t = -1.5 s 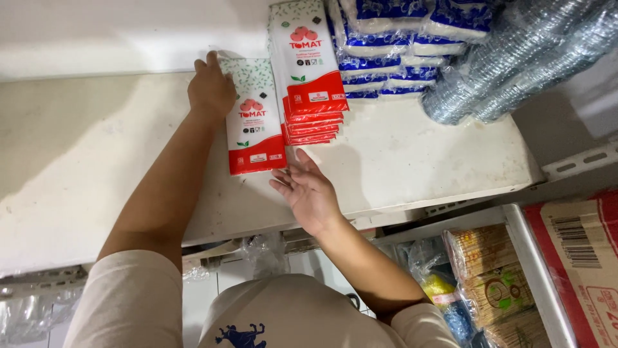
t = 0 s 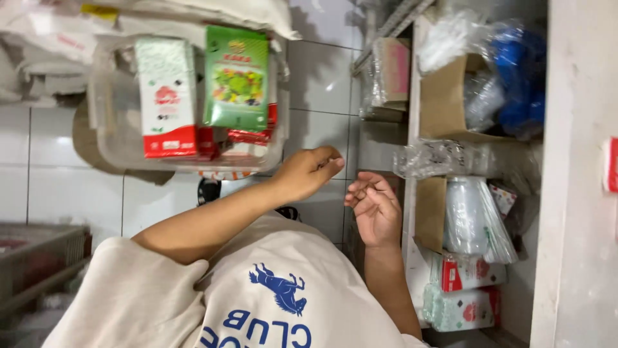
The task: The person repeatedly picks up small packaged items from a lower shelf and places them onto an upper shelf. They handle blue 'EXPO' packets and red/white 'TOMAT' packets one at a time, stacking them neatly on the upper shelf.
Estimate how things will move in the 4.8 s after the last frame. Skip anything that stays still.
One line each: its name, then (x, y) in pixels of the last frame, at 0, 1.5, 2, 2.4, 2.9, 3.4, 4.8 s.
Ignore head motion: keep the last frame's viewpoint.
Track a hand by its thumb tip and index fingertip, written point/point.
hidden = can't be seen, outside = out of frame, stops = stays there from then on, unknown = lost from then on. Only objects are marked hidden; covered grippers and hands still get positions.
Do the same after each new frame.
red and white TOMAT packet: (166, 97) (154, 99) outside outside (1, 30) (141, 84) (497, 241)
left hand: (340, 163)/(338, 165) (148, 72)/(148, 73) outside/(31, 3) outside/(55, 30) (16, 92)/(121, 74) (104, 110)/(185, 123) (502, 211)/(524, 149)
right hand: (371, 191)/(362, 177) (211, 143)/(220, 131) (127, 110)/(133, 81) (34, 155)/(9, 88) (7, 117)/(3, 25) (138, 76)/(198, 18) (496, 268)/(466, 201)

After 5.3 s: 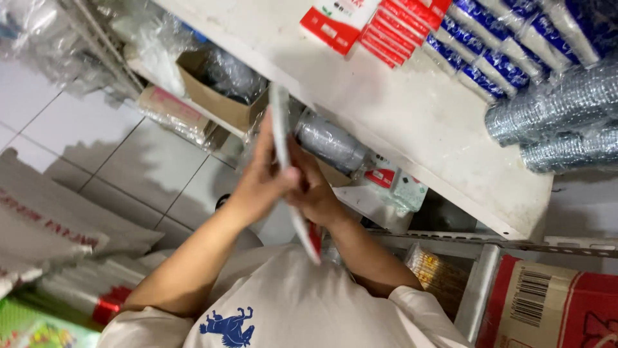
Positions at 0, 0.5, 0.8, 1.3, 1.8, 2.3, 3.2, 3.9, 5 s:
red and white TOMAT packet: (291, 169) (331, 71) (376, 44) (380, 43) outside stops
left hand: (297, 173)/(273, 109) outside (377, 10)/(371, 7) (389, 12)/(375, 3) (355, 25)/(356, 8) (228, 94)/(238, 80) (119, 194)/(134, 185) outside outside
right hand: (282, 196)/(290, 140) (337, 131)/(327, 132) (389, 79)/(379, 75) (403, 75)/(392, 69) (408, 87)/(399, 69) (379, 106)/(368, 89) (206, 174)/(194, 167) (101, 296)/(100, 292) (27, 320)/(29, 308)

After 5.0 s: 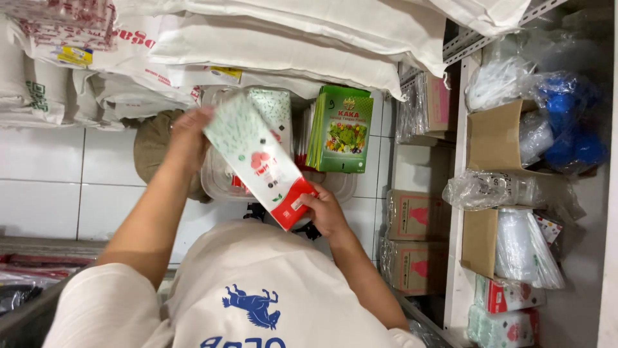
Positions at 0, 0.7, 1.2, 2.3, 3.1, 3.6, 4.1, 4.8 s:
red and white TOMAT packet: (259, 162) (359, 138) (439, 199) outside outside outside outside outside
left hand: (210, 113)/(219, 109) (316, 147)/(386, 137) (396, 173)/(425, 185) outside/(581, 326) outside outside outside outside
right hand: (303, 196)/(298, 183) (307, 230)/(325, 185) (399, 207)/(441, 159) outside outside outside outside outside

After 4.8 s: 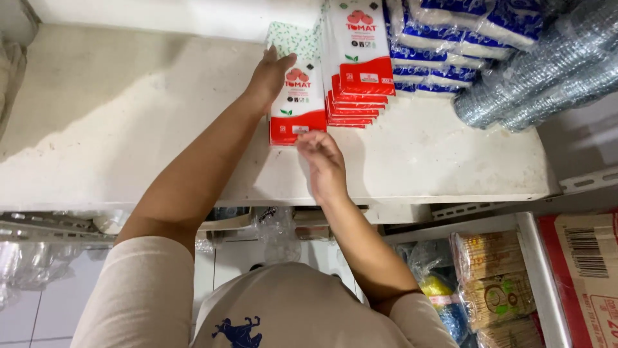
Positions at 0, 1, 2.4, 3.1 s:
red and white TOMAT packet: (296, 84) (139, 112) hidden hidden
left hand: (291, 55)/(285, 50) outside/(111, 330) outside outside
right hand: (307, 153)/(306, 142) (249, 267)/(237, 258) outside outside

